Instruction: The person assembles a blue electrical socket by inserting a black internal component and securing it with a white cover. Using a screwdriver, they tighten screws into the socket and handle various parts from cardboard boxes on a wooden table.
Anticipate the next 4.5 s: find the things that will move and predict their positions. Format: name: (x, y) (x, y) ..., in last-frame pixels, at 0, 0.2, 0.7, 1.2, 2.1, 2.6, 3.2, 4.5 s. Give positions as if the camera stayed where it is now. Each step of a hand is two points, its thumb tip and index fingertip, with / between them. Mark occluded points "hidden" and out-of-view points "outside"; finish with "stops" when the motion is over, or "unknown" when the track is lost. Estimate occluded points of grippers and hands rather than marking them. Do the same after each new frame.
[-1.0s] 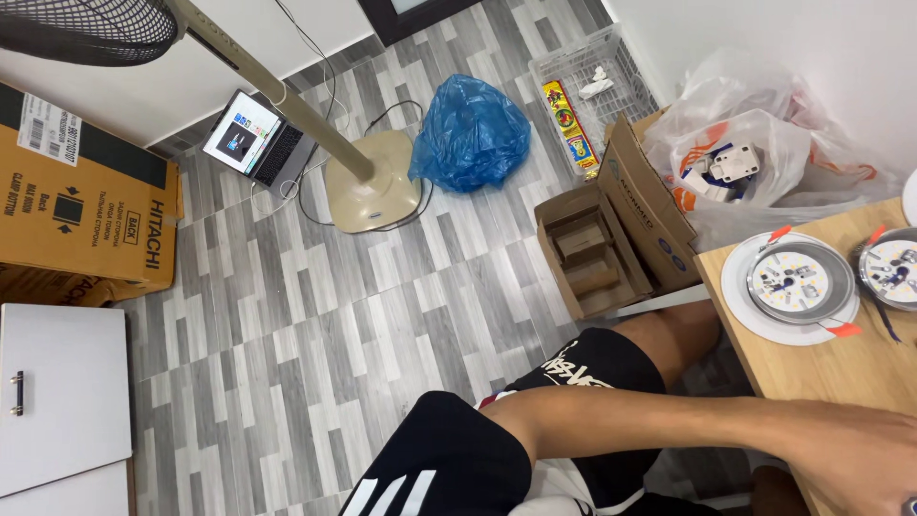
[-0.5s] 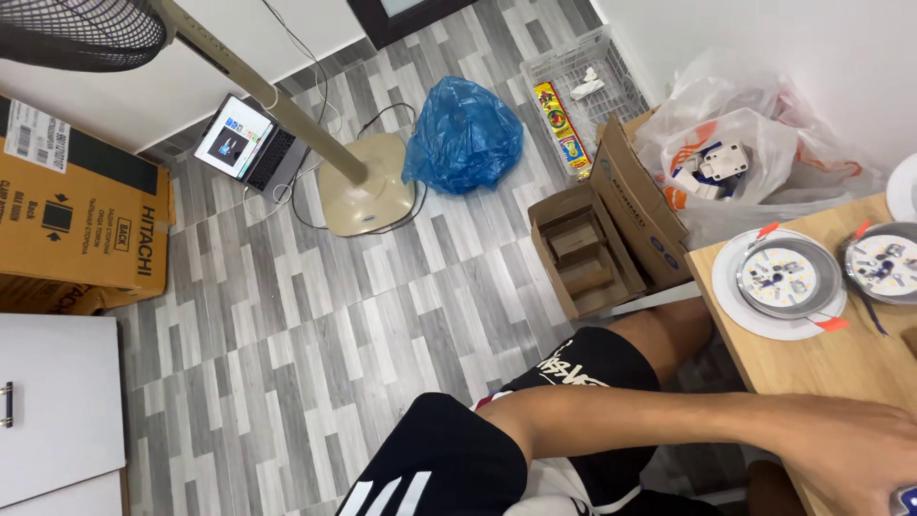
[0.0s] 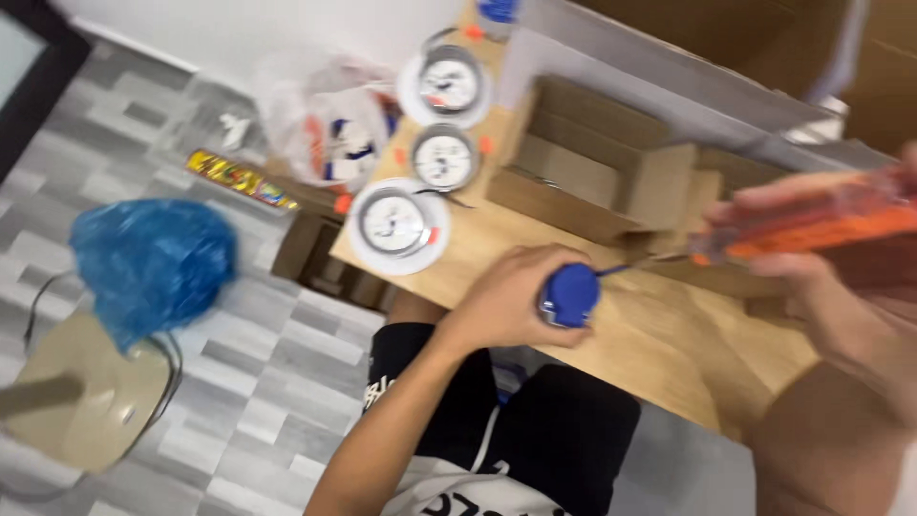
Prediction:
orange-handled screwdriver: (788, 229) (825, 231) (865, 251) (868, 247) (865, 251) (872, 261) (866, 262) (891, 259)
blue electrical socket: (569, 295) (598, 295) (616, 297) (612, 299) (604, 303) (607, 302) (603, 307) (610, 301)
left hand: (587, 339)/(589, 270) (614, 337)/(623, 270) (627, 339)/(643, 277) (626, 341)/(642, 280) (618, 339)/(627, 277) (620, 339)/(631, 277) (619, 339)/(628, 273) (622, 342)/(639, 282)
right hand: (756, 246)/(778, 185) (756, 274)/outside (786, 291)/outside (827, 269)/outside (816, 254)/(873, 193) (811, 279)/(899, 202) (805, 271)/(888, 203) (840, 269)/outside

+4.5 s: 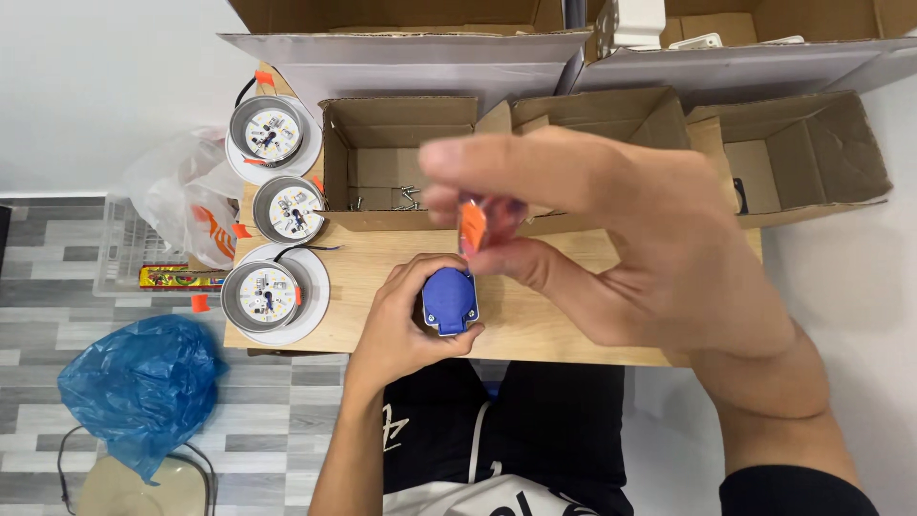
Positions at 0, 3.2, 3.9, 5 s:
orange-handled screwdriver: (483, 224) (579, 182) (481, 214) (605, 236)
left hand: (481, 331)/(463, 270) (462, 338)/(448, 275) (482, 325)/(457, 261) (489, 324)/(465, 255)
right hand: (463, 248)/(450, 161) (577, 194)/(589, 150) (465, 254)/(462, 161) (614, 260)/(565, 241)

